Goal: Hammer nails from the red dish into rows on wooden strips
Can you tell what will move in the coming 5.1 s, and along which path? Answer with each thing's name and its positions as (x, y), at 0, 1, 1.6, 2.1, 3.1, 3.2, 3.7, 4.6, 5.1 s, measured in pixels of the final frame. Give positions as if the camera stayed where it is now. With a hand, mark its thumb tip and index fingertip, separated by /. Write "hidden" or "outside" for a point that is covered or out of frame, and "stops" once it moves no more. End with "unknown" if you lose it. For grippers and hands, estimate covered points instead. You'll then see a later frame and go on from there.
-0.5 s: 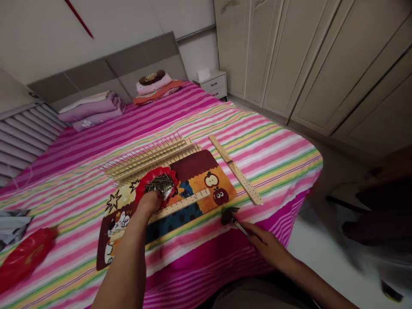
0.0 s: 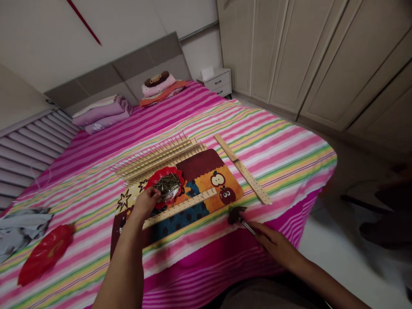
claw hammer with metal shaft: (245, 223) (244, 223) (245, 223) (244, 223) (203, 195) (202, 199) (234, 225) (241, 229) (241, 230)
metal nail: (156, 193) (179, 207) (192, 199) (194, 198) (200, 199) (200, 200) hidden hidden hidden
metal nail: hidden hidden hidden hidden hidden hidden hidden (169, 198) (186, 200)
left hand: (160, 193)/(159, 195) (176, 205)/(171, 197) (196, 198)/(192, 198) (196, 197)/(193, 198) (198, 200)/(200, 201) (198, 201)/(200, 202) (190, 204)/(190, 202) (166, 200)/(166, 197) (186, 202)/(184, 199)
right hand: (256, 234)/(244, 221) (256, 232)/(243, 220) (257, 234)/(243, 221) (257, 234)/(244, 221) (218, 208)/(205, 195) (216, 210)/(202, 198) (245, 236)/(233, 222) (251, 238)/(240, 227) (253, 239)/(240, 227)

